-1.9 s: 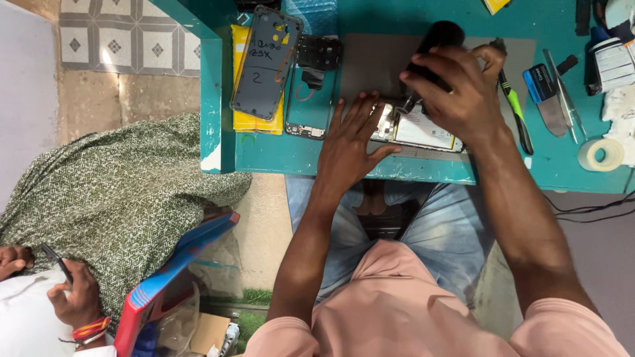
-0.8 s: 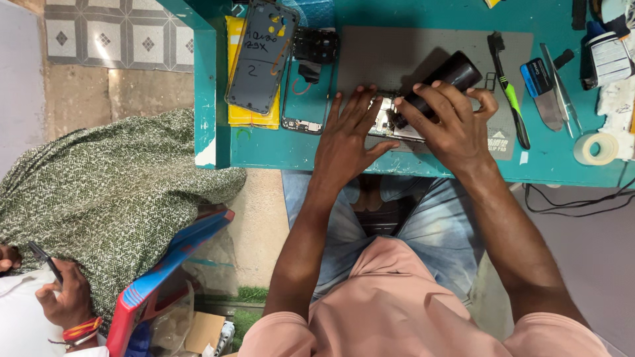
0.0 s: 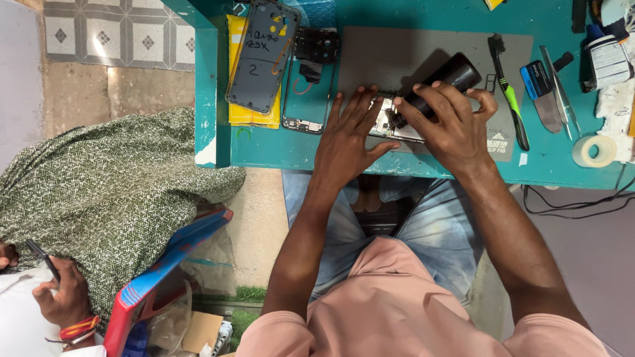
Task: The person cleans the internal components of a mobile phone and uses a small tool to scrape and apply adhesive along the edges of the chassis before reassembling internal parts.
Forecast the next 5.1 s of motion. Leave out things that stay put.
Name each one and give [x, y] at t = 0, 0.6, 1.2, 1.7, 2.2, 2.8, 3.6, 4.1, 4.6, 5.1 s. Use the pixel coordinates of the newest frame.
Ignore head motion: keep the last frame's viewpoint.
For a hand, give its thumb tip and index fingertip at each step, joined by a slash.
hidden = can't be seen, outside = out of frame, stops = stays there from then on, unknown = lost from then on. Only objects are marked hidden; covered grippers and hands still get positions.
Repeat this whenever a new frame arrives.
dark brown bottle: [443, 84] [444, 84] [461, 86] [563, 14] [568, 12] [562, 10] stops
green and black toothbrush: [507, 92] [507, 92] [507, 92] [507, 92] [507, 92] [506, 84] [444, 132] [441, 134] [439, 127] [440, 125]
right hand: [413, 111]/[399, 102] [414, 109]/[398, 102] [450, 97]/[475, 57] [536, 38]/outside [535, 25]/outside [487, 84]/[492, 76] [412, 133]/[402, 118] [412, 133]/[397, 122] [408, 133]/[393, 124] [406, 129]/[394, 121]

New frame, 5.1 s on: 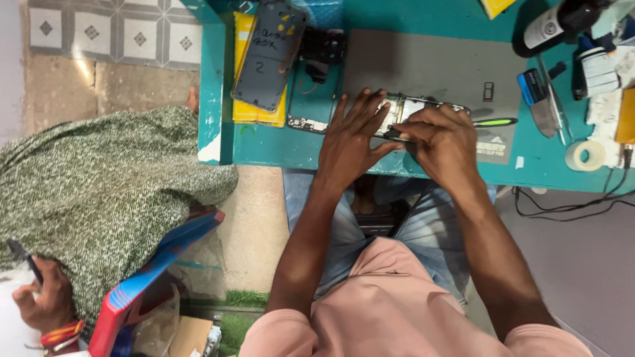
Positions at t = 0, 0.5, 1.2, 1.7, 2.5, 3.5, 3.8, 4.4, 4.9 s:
green and black toothbrush: [451, 127] [451, 117] [437, 93] [444, 89] [446, 93] [458, 98] [460, 95] [459, 103] [459, 104]
right hand: [408, 132]/[397, 125] [408, 138]/[398, 125] [411, 122]/[396, 124] [412, 115]/[398, 116] [422, 122]/[399, 125] [415, 102]/[411, 92] [418, 100]/[409, 93] stops

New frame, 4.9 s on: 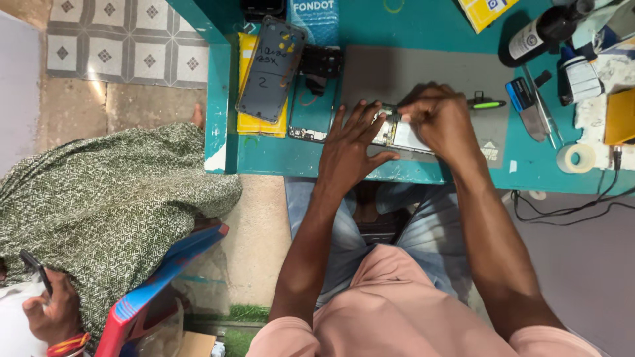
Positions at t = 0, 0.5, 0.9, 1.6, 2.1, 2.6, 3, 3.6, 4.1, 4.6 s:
green and black toothbrush: [444, 110] [444, 113] [435, 114] [436, 122] [435, 123] [454, 117] [449, 100] [440, 87] [433, 97] [440, 90]
right hand: [408, 115]/[401, 108] [418, 106]/[419, 95] [401, 111]/[400, 104] [406, 116]/[399, 114] [408, 118]/[400, 114] [423, 109]/[424, 97] [397, 120]/[406, 109] [394, 116]/[405, 106] [389, 129]/[398, 114] [395, 115]/[406, 106]

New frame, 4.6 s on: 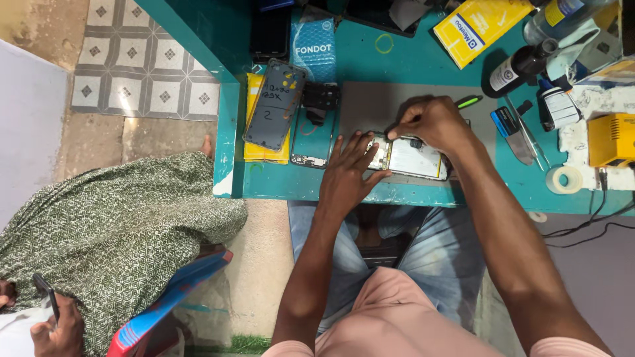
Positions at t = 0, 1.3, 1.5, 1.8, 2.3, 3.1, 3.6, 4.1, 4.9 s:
green and black toothbrush: [433, 115] [450, 123] stops
right hand: [392, 138]/[402, 130] [392, 148]/[392, 143] [390, 152]/[392, 146] [390, 148]/[392, 145] [391, 148]/[395, 146] [398, 153]/[398, 149] [391, 156]/[391, 153] stops

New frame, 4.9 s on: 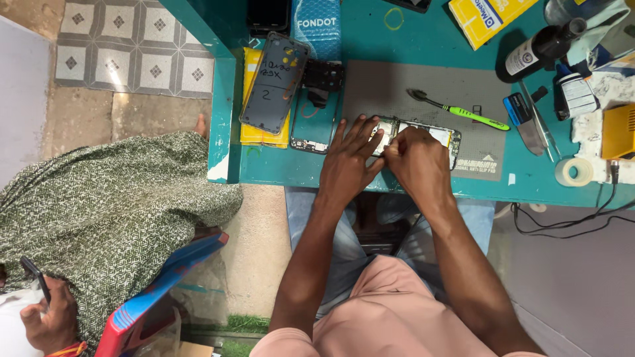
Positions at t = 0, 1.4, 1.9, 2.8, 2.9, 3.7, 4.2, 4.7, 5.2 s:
dark brown bottle: [534, 52] [534, 52] [534, 52] [441, 109] stops
left hand: [381, 161]/[380, 132] [391, 163]/[387, 132] [390, 166]/[392, 143] [394, 174]/[390, 145] [396, 173]/[395, 141] [397, 174]/[399, 137] stops
right hand: [394, 142]/[400, 141] [398, 144]/[399, 136] [515, 90]/[583, 59] [438, 133]/[419, 112] [436, 131]/[415, 113] [419, 128]/[405, 118] [425, 125]/[407, 118] [424, 126]/[406, 118] [431, 129]/[410, 118]

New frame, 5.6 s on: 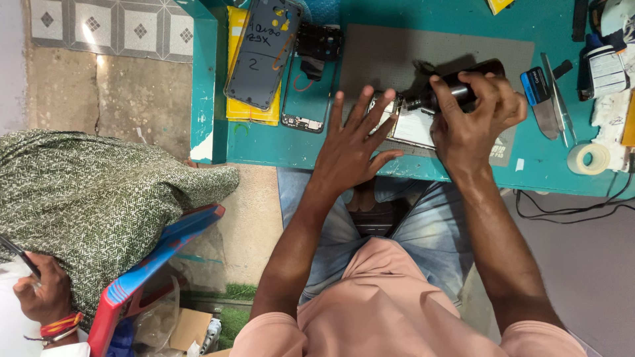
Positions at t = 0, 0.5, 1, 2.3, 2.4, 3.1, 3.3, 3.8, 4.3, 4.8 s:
dark brown bottle: [459, 86] [463, 87] [460, 85] [458, 84] [458, 83] [550, 33] [542, 27] [533, 29] stops
green and black toothbrush: [429, 69] [429, 69] [429, 69] [429, 69] [429, 69] [429, 69] [429, 69] [466, 85] [457, 85] [435, 54]
left hand: [403, 156]/[398, 115] [407, 159]/[393, 108] [408, 163]/[400, 107] [408, 164]/[400, 108] [409, 164]/[402, 107] [406, 161]/[394, 108] [407, 159]/[395, 105] [406, 161]/[398, 108] [420, 163]/[394, 106] [419, 164]/[394, 110]
right hand: [456, 113]/[433, 88] [459, 114]/[448, 79] [460, 110]/[439, 81] [455, 105]/[430, 86] [455, 108]/[430, 86] [512, 57]/[573, 21] [510, 45]/[564, 12] [457, 88]/[467, 71] [431, 92]/[429, 81] [418, 88]/[399, 94]

